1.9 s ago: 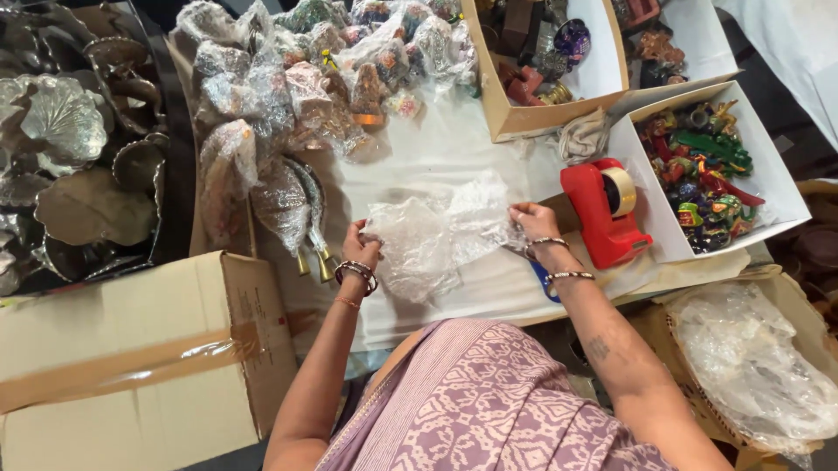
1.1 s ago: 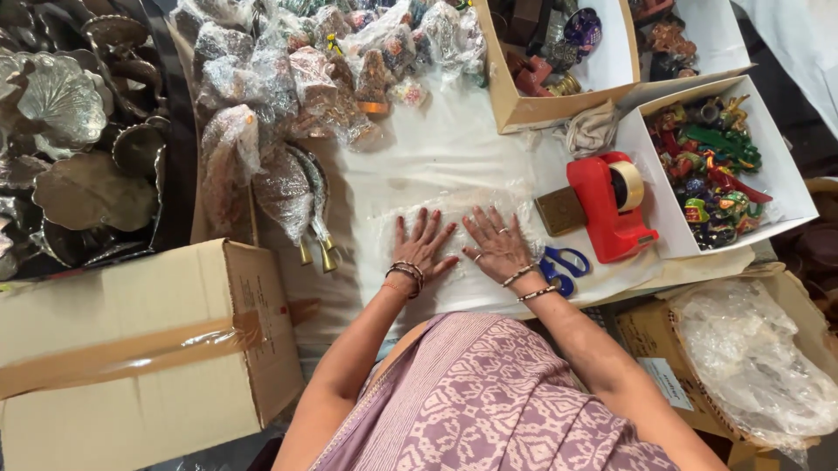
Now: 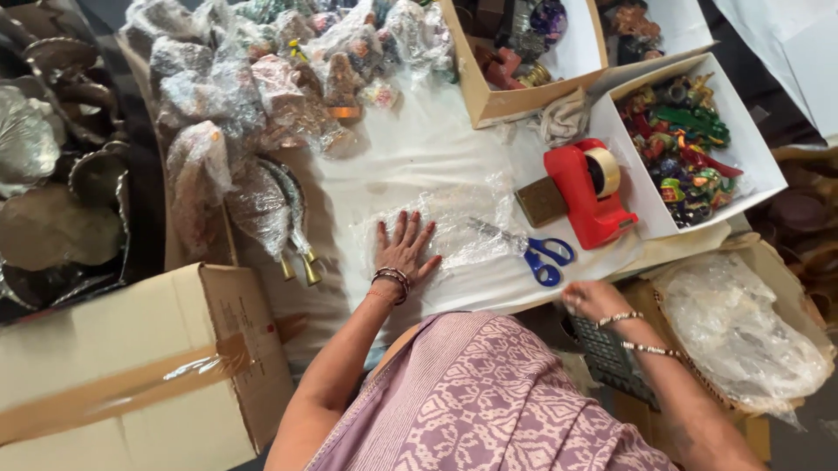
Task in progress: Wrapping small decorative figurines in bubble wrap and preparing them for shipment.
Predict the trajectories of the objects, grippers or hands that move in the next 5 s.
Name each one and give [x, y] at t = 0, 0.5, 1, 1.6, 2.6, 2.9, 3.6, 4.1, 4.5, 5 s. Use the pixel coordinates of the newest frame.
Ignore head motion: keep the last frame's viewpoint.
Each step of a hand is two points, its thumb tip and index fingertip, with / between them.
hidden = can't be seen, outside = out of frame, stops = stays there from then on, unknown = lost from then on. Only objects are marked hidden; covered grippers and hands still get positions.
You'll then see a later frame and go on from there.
blue-handled scissors: [530, 250] [530, 250] [530, 250] [532, 241] [653, 225] [635, 217] [623, 248] stops
long green painted figurine: [690, 123] [690, 123] [690, 123] [690, 123] [690, 123] [690, 123] [674, 122] [687, 106] [673, 114] [655, 124]
long red painted figurine: [707, 165] [707, 165] [707, 165] [707, 165] [707, 165] [707, 165] hidden hidden [767, 94] [778, 96]
right hand: [564, 298]/[566, 298] [602, 348]/[605, 345] [584, 278]/[566, 283] [530, 251]/[542, 230] [632, 241]/[658, 224] [638, 217]/[643, 210] [666, 138]/[708, 106] [685, 170]/[708, 141] [716, 127]/[718, 118] [640, 157]/[656, 130]

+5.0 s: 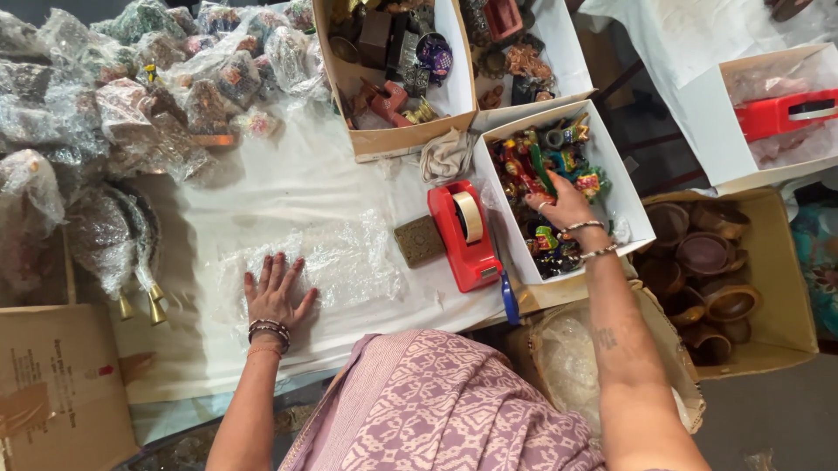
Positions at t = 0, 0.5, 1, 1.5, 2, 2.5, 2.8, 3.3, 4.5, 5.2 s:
long green painted figurine: [541, 166] [545, 166] [545, 166] [539, 174] [618, 176] [604, 195] [597, 206] [585, 223] stops
long red painted figurine: [520, 173] [520, 173] [520, 173] [520, 173] [520, 173] [520, 173] [541, 194] hidden hidden [560, 214]
right hand: [526, 198]/[546, 171] [554, 245]/[571, 204] [576, 177]/[587, 162] [534, 203]/[553, 165] [615, 171]/[619, 167] [580, 186]/[597, 163] [580, 188]/[576, 167] [609, 163]/[617, 162] [570, 209]/[569, 195] [597, 203]/[614, 183]

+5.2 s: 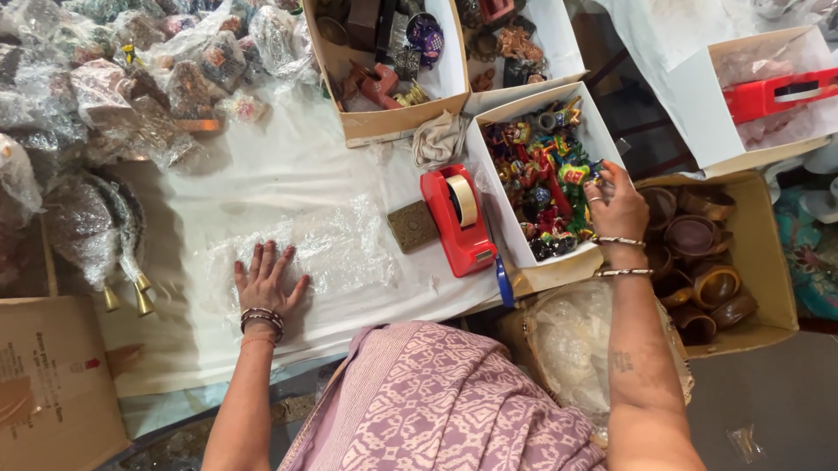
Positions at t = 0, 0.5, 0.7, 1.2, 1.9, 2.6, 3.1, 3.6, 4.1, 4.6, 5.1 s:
clear bubble wrap sheet: [308, 251] [306, 253] [306, 253] [305, 253] [317, 254] [288, 244] [247, 243] [256, 228] [268, 241] [272, 246] [237, 236]
small black painted figurine: [553, 245] [551, 242] [564, 228] [492, 232] [359, 272] [340, 256] [298, 260] [262, 282] [66, 367] [66, 367] [182, 306]
left hand: [306, 279]/[291, 248] [305, 279]/[289, 247] [304, 279]/[289, 247] [303, 279]/[287, 248] [283, 258]/[269, 230] [256, 261]/[245, 258] [264, 307]/[258, 287] [274, 304]/[272, 299] [273, 302]/[273, 298] [286, 315]/[274, 294] [267, 280]/[263, 283]
right hand: [587, 184]/[603, 164] [548, 246]/[555, 225] [567, 234]/[572, 211] [504, 225]/[492, 210] [353, 272]/[354, 261] [337, 252]/[342, 234] [297, 256]/[300, 241] [271, 276]/[267, 259] [104, 371]/[76, 370] [99, 387]/[57, 389] [242, 288]/[233, 263]

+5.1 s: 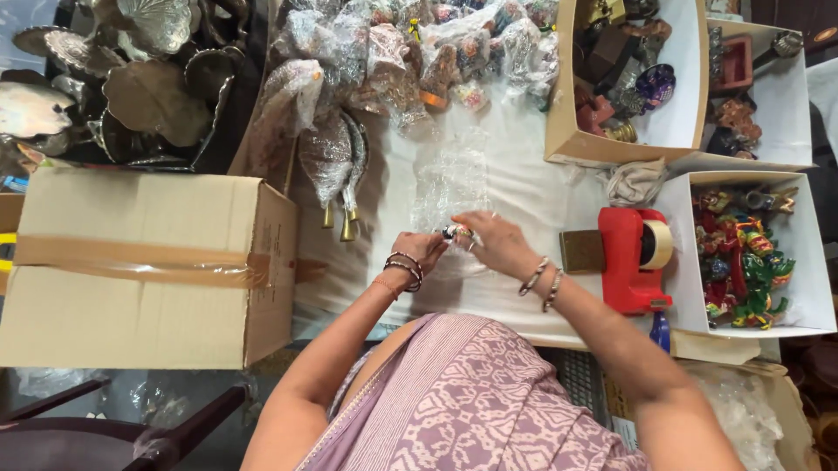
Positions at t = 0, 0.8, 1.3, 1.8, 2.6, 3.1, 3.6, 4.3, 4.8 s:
small black painted figurine: [450, 234] [459, 231] [454, 236] [462, 235] [449, 228] [455, 227] [462, 227] [460, 218] [458, 228]
left hand: [446, 245]/[438, 246] [452, 245]/[449, 227] [438, 238]/[456, 215] [445, 240]/[458, 224] [434, 238]/[433, 228] [453, 246]/[461, 220] [460, 233]/[459, 219] [451, 232]/[460, 206] [439, 226]/[428, 217]
right hand: [457, 241]/[454, 218] [465, 241]/[461, 227] [470, 246]/[464, 239] [482, 250]/[481, 243] [471, 236]/[460, 223] [481, 238]/[465, 224] [483, 223]/[482, 216] [474, 233]/[480, 221] [468, 238]/[466, 206]

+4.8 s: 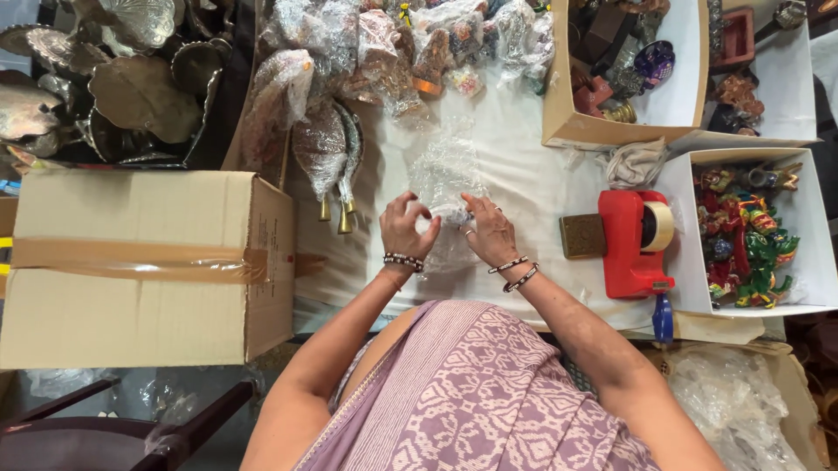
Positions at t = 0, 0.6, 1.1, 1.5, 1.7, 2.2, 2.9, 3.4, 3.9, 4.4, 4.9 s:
clear bubble wrap sheet: [448, 199] [450, 193] [447, 192] [450, 195] [452, 194] [451, 190] [448, 195] [447, 197] [457, 216] [455, 226] [453, 225]
small black painted figurine: [454, 218] [442, 219] [447, 226] [453, 222] [456, 221] [452, 225] [451, 197] [441, 197] [454, 208] [449, 189] [451, 192]
left hand: [437, 217]/[425, 209] [432, 242]/[427, 240] [416, 214]/[425, 216] [441, 229]/[446, 214] [439, 222]/[455, 209] [445, 234]/[447, 214] [437, 196]/[431, 194] [427, 196]/[431, 187] [440, 210]/[433, 211] [442, 187]/[432, 179] [440, 211]/[441, 195]
right hand: [466, 229]/[463, 196] [458, 236]/[453, 210] [455, 238]/[450, 209] [468, 232]/[473, 205] [474, 225]/[475, 213] [461, 228]/[464, 208] [457, 193]/[460, 187] [450, 209]/[451, 191] [462, 212]/[458, 199] [469, 192]/[463, 181] [460, 212]/[459, 183]

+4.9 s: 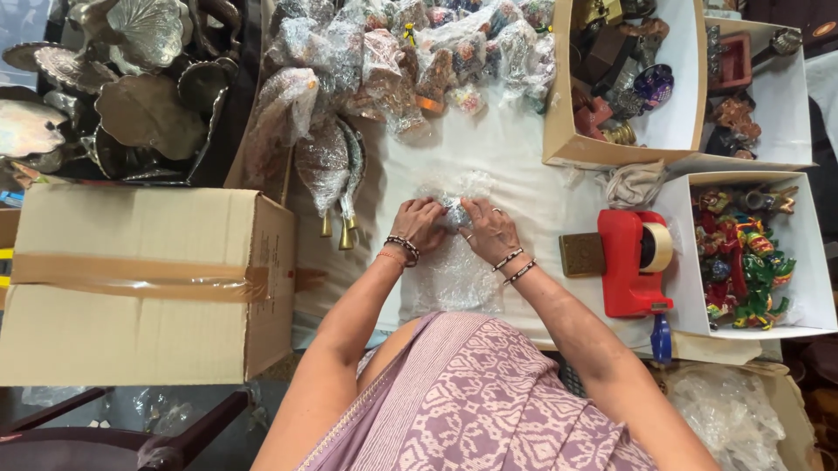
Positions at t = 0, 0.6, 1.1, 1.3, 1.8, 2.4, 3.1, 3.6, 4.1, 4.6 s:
clear bubble wrap sheet: [454, 243] [454, 253] [455, 250] [454, 250] [456, 248] [456, 255] [451, 254] [448, 252] [450, 260] [417, 242]
small black painted figurine: [453, 211] [454, 215] [450, 210] [453, 205] [454, 203] [465, 208] [442, 213] [442, 212] [457, 232] [448, 224]
left hand: [441, 229]/[443, 212] [443, 211]/[438, 214] [439, 203]/[430, 194] [441, 213]/[444, 206] [442, 210]/[442, 198] [460, 217]/[453, 206] [458, 226]/[449, 211] [456, 227]/[445, 205] [461, 244]/[458, 230] [453, 234]/[443, 229]
right hand: [461, 231]/[461, 202] [467, 209]/[468, 210] [465, 219]/[464, 195] [467, 222]/[466, 194] [460, 215]/[467, 195] [476, 212]/[470, 205] [484, 226]/[482, 215] [470, 243]/[477, 221] [471, 245]/[476, 238] [451, 270]/[456, 232]

